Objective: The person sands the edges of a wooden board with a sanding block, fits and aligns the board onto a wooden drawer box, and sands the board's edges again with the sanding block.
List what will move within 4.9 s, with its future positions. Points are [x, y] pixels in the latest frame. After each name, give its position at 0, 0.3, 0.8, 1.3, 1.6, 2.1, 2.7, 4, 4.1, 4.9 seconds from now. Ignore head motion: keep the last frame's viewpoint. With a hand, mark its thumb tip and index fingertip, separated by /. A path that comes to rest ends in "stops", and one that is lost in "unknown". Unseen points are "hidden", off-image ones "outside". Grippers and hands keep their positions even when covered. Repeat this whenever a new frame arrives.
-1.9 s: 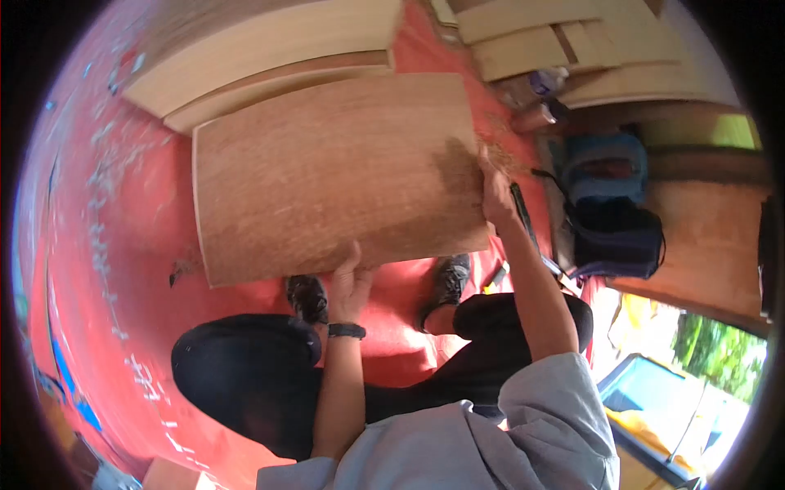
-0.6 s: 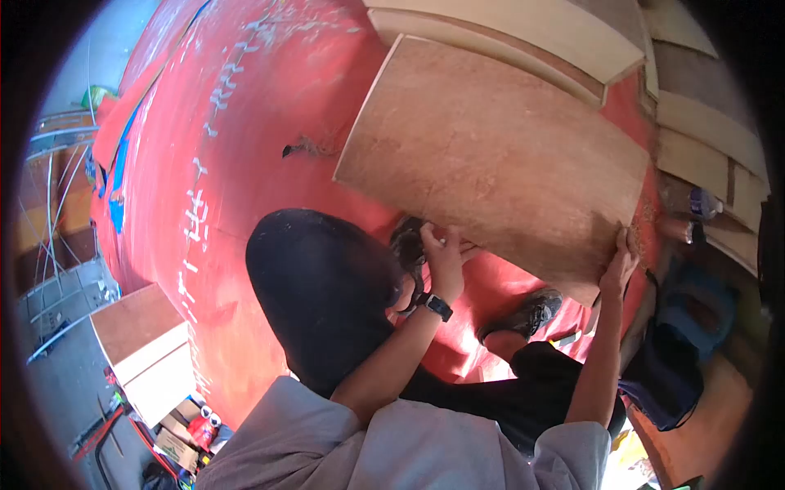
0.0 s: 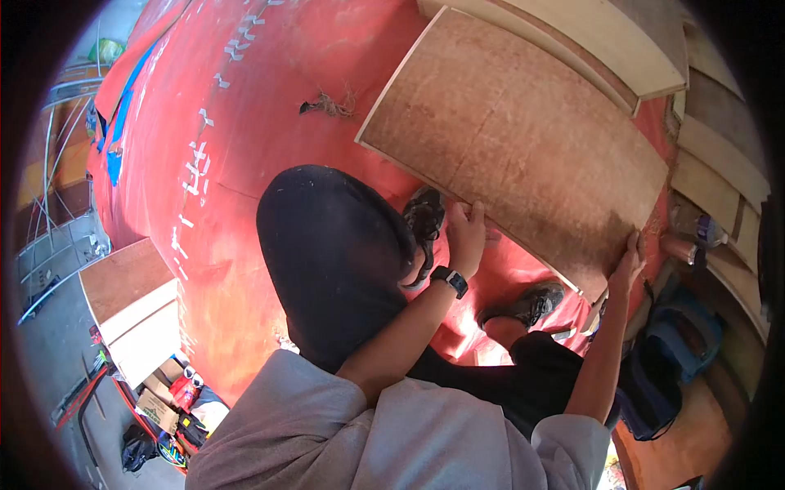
brown plywood board: [515, 147] [521, 153] [535, 164] [535, 169] [537, 176] [568, 182] [536, 151] [530, 154] [531, 155] [546, 163]
left hand: [479, 202]/[478, 208] [484, 207]/[486, 219] [492, 218]/[489, 219] [494, 221]/[489, 220] [494, 224]/[489, 221] [523, 252]/[520, 246] [503, 128]/[496, 119] [432, 87]/[417, 50] [430, 88]/[415, 50] [414, 79]/[412, 46]
right hand: [636, 232]/[630, 226] [619, 225]/[621, 225] [611, 222]/[619, 226] [608, 229]/[614, 222] [608, 230]/[618, 223] [610, 248]/[615, 241] [607, 243]/[618, 236] [608, 245]/[612, 236] [602, 247]/[610, 237] [607, 255]/[611, 244]

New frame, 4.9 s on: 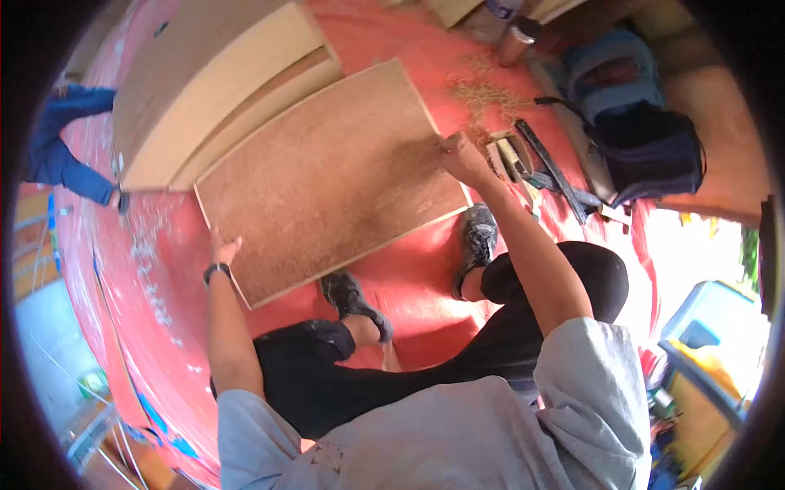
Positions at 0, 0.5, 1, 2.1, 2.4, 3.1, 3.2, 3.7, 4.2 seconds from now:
brown plywood board: [329, 181] [361, 173] [377, 155] [381, 149] [383, 149] [382, 149] [380, 150] [394, 155] [376, 155]
left hand: [236, 238]/[214, 224] [377, 136]/[367, 118] [410, 67]/[385, 67] [402, 68]/[390, 73] [403, 67]/[391, 73] [406, 69]/[392, 61] [407, 72]/[390, 63] stops
right hand: [443, 156]/[438, 145] [493, 206]/[473, 193] [476, 240]/[468, 230] [476, 212]/[468, 192] [475, 211]/[467, 198] [472, 203]/[467, 204] [472, 204]/[466, 202] [478, 213]/[471, 194] [459, 205]/[471, 202]

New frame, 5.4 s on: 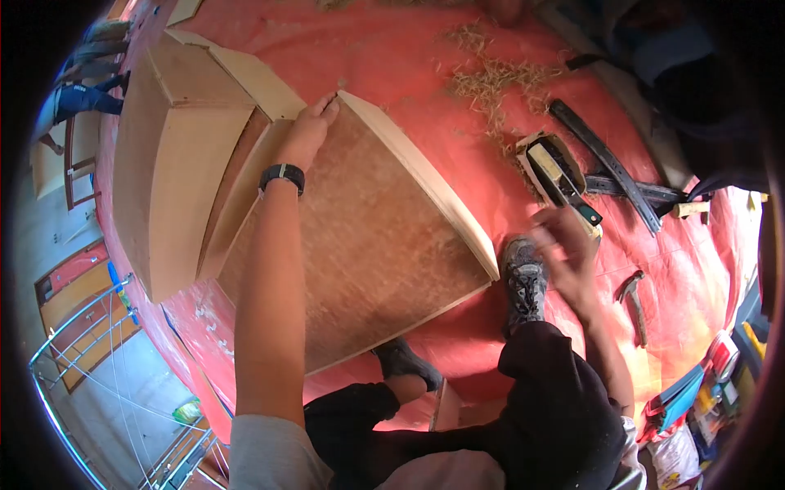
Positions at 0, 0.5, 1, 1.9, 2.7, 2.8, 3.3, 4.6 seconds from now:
yellow pencil: hidden hidden [450, 167] [490, 155] [711, 414] hidden hidden hidden
right hand: [531, 236]/[536, 227] [688, 439]/[716, 432] [450, 186]/[444, 176] [466, 143]/[461, 128] [689, 437]/[708, 404] unknown

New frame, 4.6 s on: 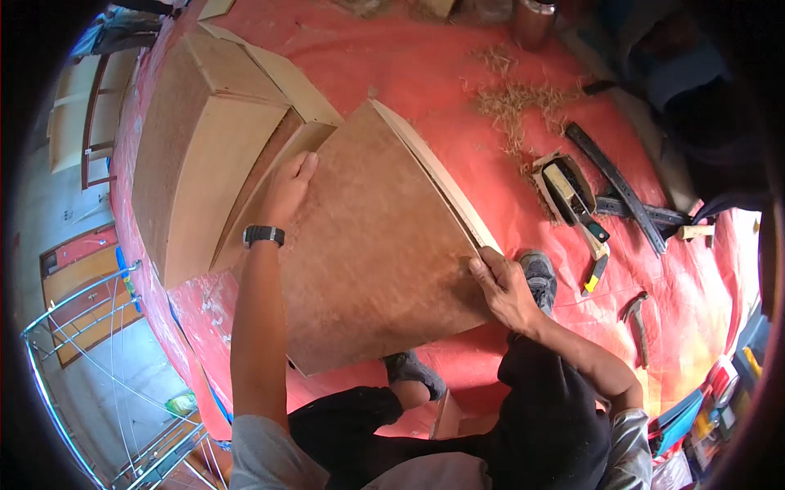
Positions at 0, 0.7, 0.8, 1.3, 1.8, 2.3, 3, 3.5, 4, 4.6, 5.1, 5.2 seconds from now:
brown plywood board: [368, 245] [402, 220] [402, 222] [412, 224] [408, 216] [404, 232] hidden hidden hidden hidden [413, 237] [414, 232]
long gray and wood sanding block (hand plane): [575, 206] [575, 206] [575, 206] [575, 206] [575, 206] [538, 260] [524, 235] [515, 205] [502, 168] [506, 181] [499, 155] [509, 193]
left hand: [314, 152]/[313, 161] [382, 105]/[370, 88] [402, 120]/[388, 92] [437, 136]/[415, 107] [430, 130]/[410, 103] [426, 132]/[408, 105] unknown
right hand: [472, 261]/[474, 266] [521, 229]/[521, 245] [526, 228]/[518, 245] [585, 270]/[621, 240] [573, 229]/[584, 200] [540, 292]/[537, 264] [533, 244]/[516, 234] [526, 217]/[512, 187] [515, 185]/[504, 155] [519, 198]/[503, 168] [513, 172]/[498, 144] [522, 213]/[508, 182]

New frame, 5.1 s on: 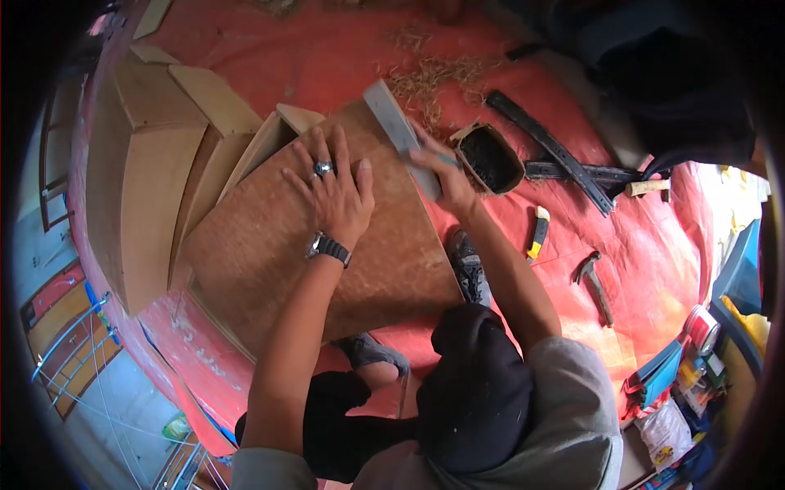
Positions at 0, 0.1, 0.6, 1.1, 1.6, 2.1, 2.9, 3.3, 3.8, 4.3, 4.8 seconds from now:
long gray and wood sanding block (hand plane): [402, 137] [419, 173] [383, 98] [392, 115] [416, 167] [440, 211] [395, 124] [436, 206] [417, 162] [389, 110] [364, 71]
right hand: [414, 153]/[403, 126] [430, 193]/[420, 162] [392, 110]/[388, 91] [402, 125]/[392, 105] [427, 183]/[417, 153] [445, 220]/[437, 190] [406, 149]/[402, 118] [444, 220]/[432, 192] [428, 176]/[411, 152] [399, 133]/[387, 100] [373, 80]/[368, 70]

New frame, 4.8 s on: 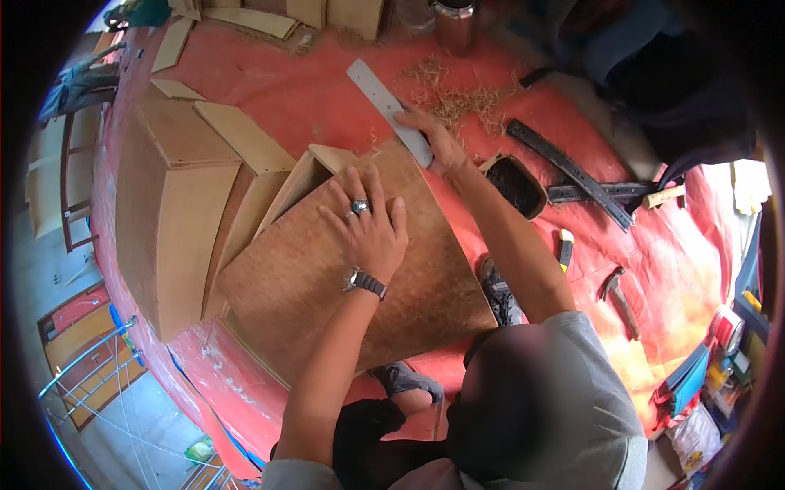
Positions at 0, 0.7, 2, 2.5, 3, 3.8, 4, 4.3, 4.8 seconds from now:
long gray and wood sanding block (hand plane): [391, 111] [415, 146] [411, 142] [405, 161] [460, 228] [434, 183] [399, 126] [467, 234] [451, 207]
right hand: [401, 121]/[394, 109] [426, 153]/[411, 139] [424, 150]/[409, 134] [426, 183]/[413, 160] [472, 243]/[465, 213] [446, 201]/[437, 170] [410, 139]/[401, 120] [478, 248]/[463, 221] [462, 222]/[445, 201]

